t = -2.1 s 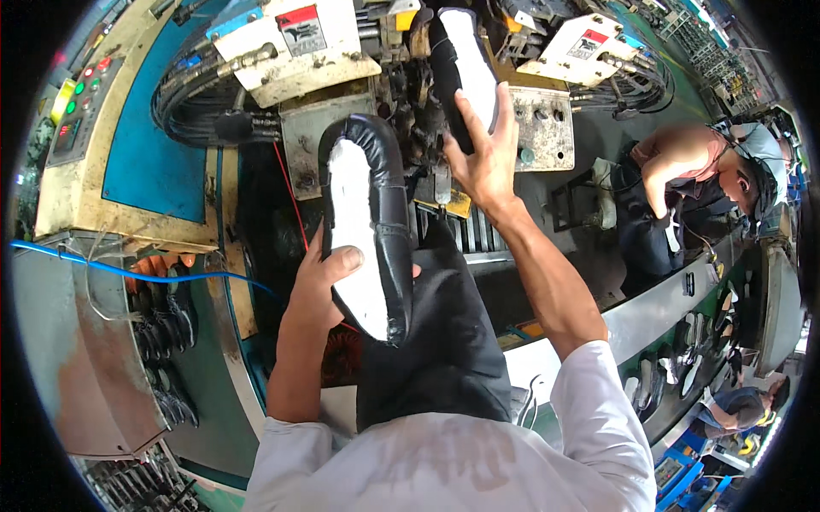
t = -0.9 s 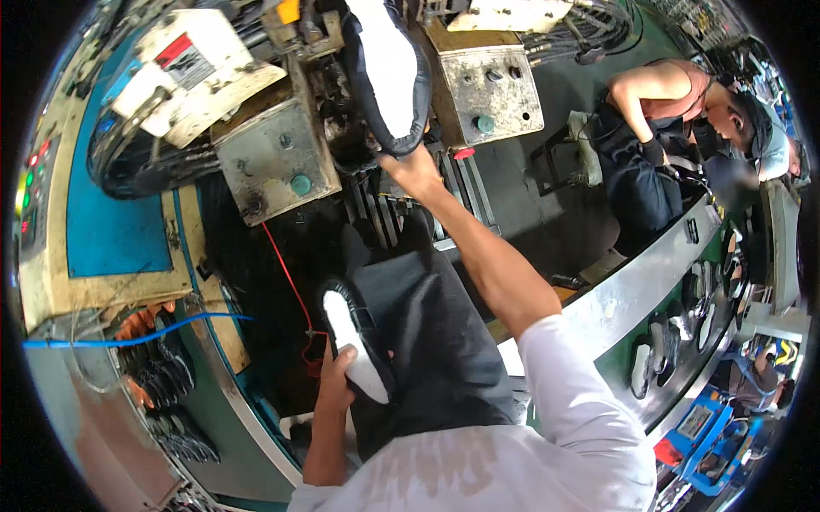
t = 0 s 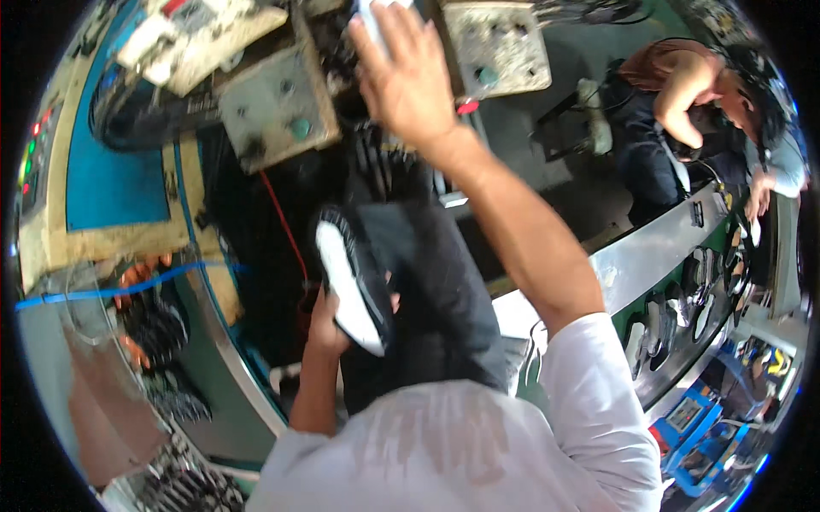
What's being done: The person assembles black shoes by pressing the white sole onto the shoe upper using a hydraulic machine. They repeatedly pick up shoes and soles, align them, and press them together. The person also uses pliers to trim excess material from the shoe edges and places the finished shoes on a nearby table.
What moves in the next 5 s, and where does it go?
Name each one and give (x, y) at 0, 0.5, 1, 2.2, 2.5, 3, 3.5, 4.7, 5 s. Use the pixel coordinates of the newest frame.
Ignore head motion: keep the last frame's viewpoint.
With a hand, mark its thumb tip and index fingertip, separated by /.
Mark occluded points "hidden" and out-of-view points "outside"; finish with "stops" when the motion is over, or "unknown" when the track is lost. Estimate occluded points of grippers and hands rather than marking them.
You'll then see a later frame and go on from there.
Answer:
black shoe with white insole: (352, 279) (363, 231) (363, 214) (430, 318) (438, 340) (390, 318) (425, 292) (431, 298) (432, 295)
metal lasting pliers: (532, 348) (532, 348) (532, 348) (532, 348) (532, 348) (533, 347) (534, 347) (424, 316) (421, 314)
left hand: (330, 289)/(360, 260) (337, 236)/(371, 217) (344, 226)/(361, 197) (421, 345)/(394, 299) (432, 359)/(406, 324) (351, 307)/(323, 252) (353, 272)/(367, 254) (380, 284)/(389, 264) (383, 284)/(389, 263)
right hand: (362, 70)/(355, 25) (338, 25)/outside (309, 16)/outside (439, 341)/(422, 264) (439, 362)/(425, 316) (413, 358)/(415, 289) (543, 331)/(563, 318) (436, 338)/(437, 337) (431, 331)/(440, 337)

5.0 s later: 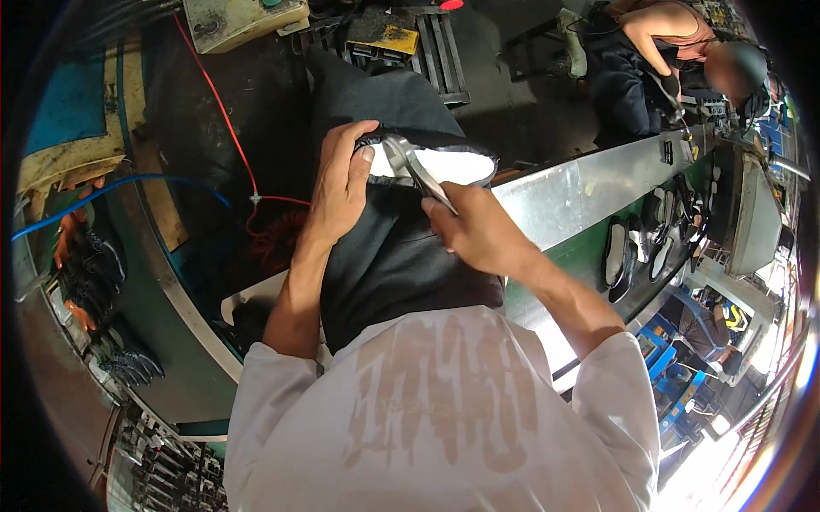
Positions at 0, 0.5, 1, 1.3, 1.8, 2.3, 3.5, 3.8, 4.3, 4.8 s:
black shoe with white insole: (427, 163) (425, 160) (426, 166) (429, 168) (422, 167) (423, 164) (417, 161) (405, 163) (401, 181) (403, 175)
metal lasting pliers: (422, 177) (417, 167) (411, 178) (399, 190) (443, 160) (399, 164) (542, 193) (462, 135) (434, 184) (456, 91)
left hand: (366, 150)/(373, 125) (370, 156)/(371, 124) (366, 162)/(377, 131) (361, 148)/(375, 137) (365, 151)/(374, 135) (362, 149)/(374, 124) (374, 184)/(367, 121) (365, 183)/(349, 116) (410, 142)/(397, 96) (403, 140)/(389, 93)
right hand: (428, 207)/(436, 217) (427, 193)/(440, 201) (434, 212)/(445, 210) (421, 222)/(431, 219) (431, 208)/(434, 186) (401, 197)/(413, 199) (445, 196)/(420, 189) (454, 156)/(468, 133) (422, 215)/(432, 211) (463, 108)/(457, 138)

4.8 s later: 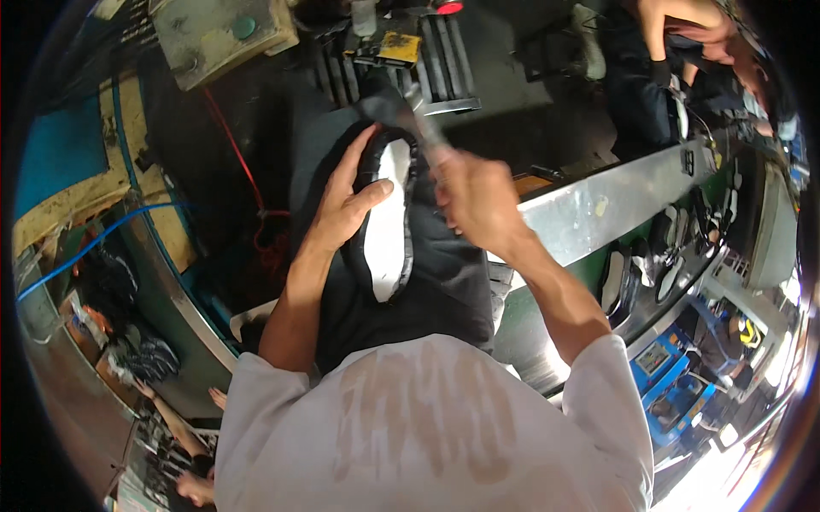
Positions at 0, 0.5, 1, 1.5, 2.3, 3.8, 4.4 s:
black shoe with white insole: (387, 215) (397, 219) (390, 214) (377, 214) (384, 217) (386, 238) (372, 249)
metal lasting pliers: (429, 134) (429, 153) (437, 153) (428, 154) (464, 174) (532, 264) (532, 264)
left hand: (385, 180)/(372, 124) (401, 192)/(371, 133) (397, 248)/(351, 207) (382, 242)/(356, 203) (368, 235)/(364, 200) (428, 324)/(348, 222) (374, 313)/(380, 213)
right hand: (444, 147)/(442, 176) (458, 171)/(470, 147) (463, 177)/(471, 159) (455, 173)/(468, 156) (465, 194)/(473, 175) (407, 199)/(422, 148) (458, 258)/(467, 162)

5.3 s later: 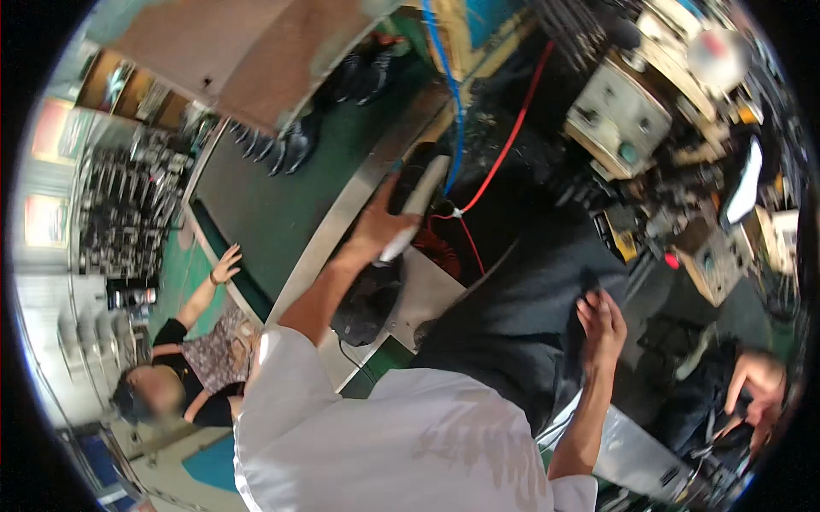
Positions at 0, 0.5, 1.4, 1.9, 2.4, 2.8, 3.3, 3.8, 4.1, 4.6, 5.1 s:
black shoe with white insole: (415, 198) (282, 217) hidden hidden hidden hidden hidden hidden hidden hidden hidden
black laced leather shoe: outside outside outside outside (542, 505) (539, 501) outside outside outside hidden hidden
black shoe with white insole: (586, 510) (586, 510) (586, 510) (586, 510) (586, 510) (586, 510) (586, 510) (582, 497) (557, 498) (612, 384) (582, 308)
left hand: (411, 219)/(390, 164) (287, 262)/(286, 231) (565, 271)/(576, 268) (591, 318)/(597, 319) (576, 391)/(583, 393) (567, 394)/(574, 396) (565, 384)/(571, 388) (566, 390)/(573, 395) (579, 403)/(586, 405) (658, 351)/(663, 348) (618, 271)/(619, 269)
right hand: (605, 301)/(599, 291) (624, 308)/(621, 304) (564, 475)/(565, 472) outside (509, 483)/(505, 489) (515, 476)/(503, 485) outside (548, 498)/(570, 504) (544, 483)/(534, 493) (592, 382)/(606, 375) (559, 352)/(599, 331)

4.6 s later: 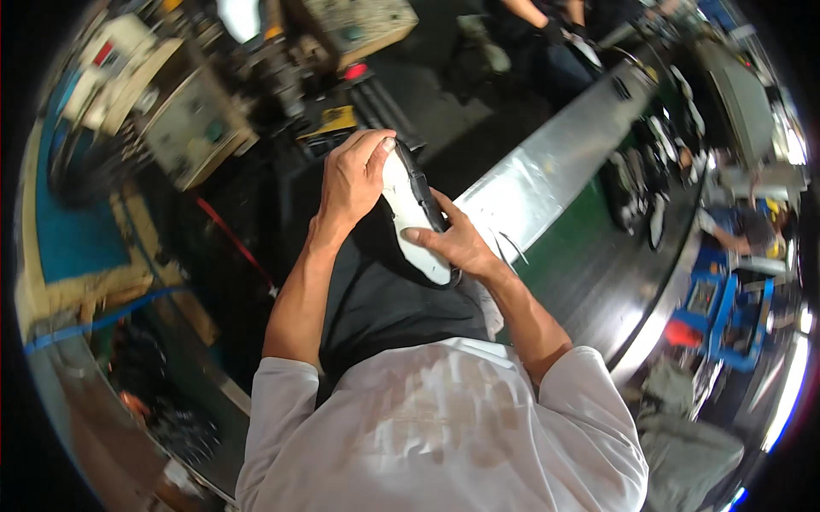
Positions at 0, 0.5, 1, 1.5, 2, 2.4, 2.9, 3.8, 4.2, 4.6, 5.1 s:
black shoe with white insole: (238, 17) (238, 17) (238, 17) (238, 17) (193, 71) (208, 219) (248, 196) (263, 165) (315, 191) (360, 213) (360, 233)
black shoe with white insole: (415, 211) (348, 214) (350, 214) (336, 83) outside (228, 0) outside hidden hidden hidden hidden
left hand: (393, 142)/(396, 131) (314, 169)/(317, 163) (308, 175)/(314, 173) (241, 114)/(242, 111) (162, 99)/(189, 76) (179, 247)/(202, 213) (223, 209)/(228, 186) (236, 181)/(246, 164) (316, 207)/(281, 177) (377, 252)/(330, 200) (363, 237)/(325, 217)
right hand: (409, 234)/(429, 195) (370, 263)/(358, 213) (397, 272)/(359, 251) (394, 187)/(360, 144) (268, 36)/(233, 3) (239, 46)/(215, 16) (225, 21)/outside (199, 11)/outside (309, 116)/(293, 115) (369, 168)/(359, 145) (502, 254)/(516, 236)

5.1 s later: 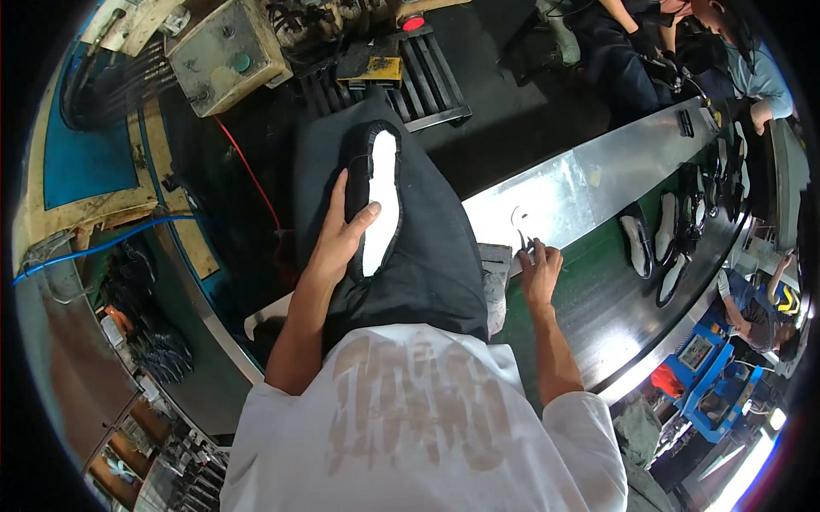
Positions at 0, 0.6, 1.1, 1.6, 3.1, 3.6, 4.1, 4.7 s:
metal lasting pliers: (524, 236) (393, 129) (379, 141) (383, 129) (525, 226) stops
black shoe with white insole: (637, 241) (637, 241) (637, 241) (637, 241) (637, 241) (622, 242) (590, 271) (399, 202)
left hand: (378, 205)/(343, 174) (382, 210)/(344, 176) (357, 208)/(349, 186) (370, 207)/(349, 186) (222, 335)/(207, 324) (290, 193)/(297, 177) (465, 183)/(478, 173) (373, 138)/(378, 113)
right hand: (520, 255)/(540, 240) (431, 144)/(434, 128) (424, 161)/(422, 151) (417, 160)/(421, 144) (515, 221)/(529, 220) (615, 265)/(638, 246) (578, 273)/(597, 277) (405, 227)/(425, 182)

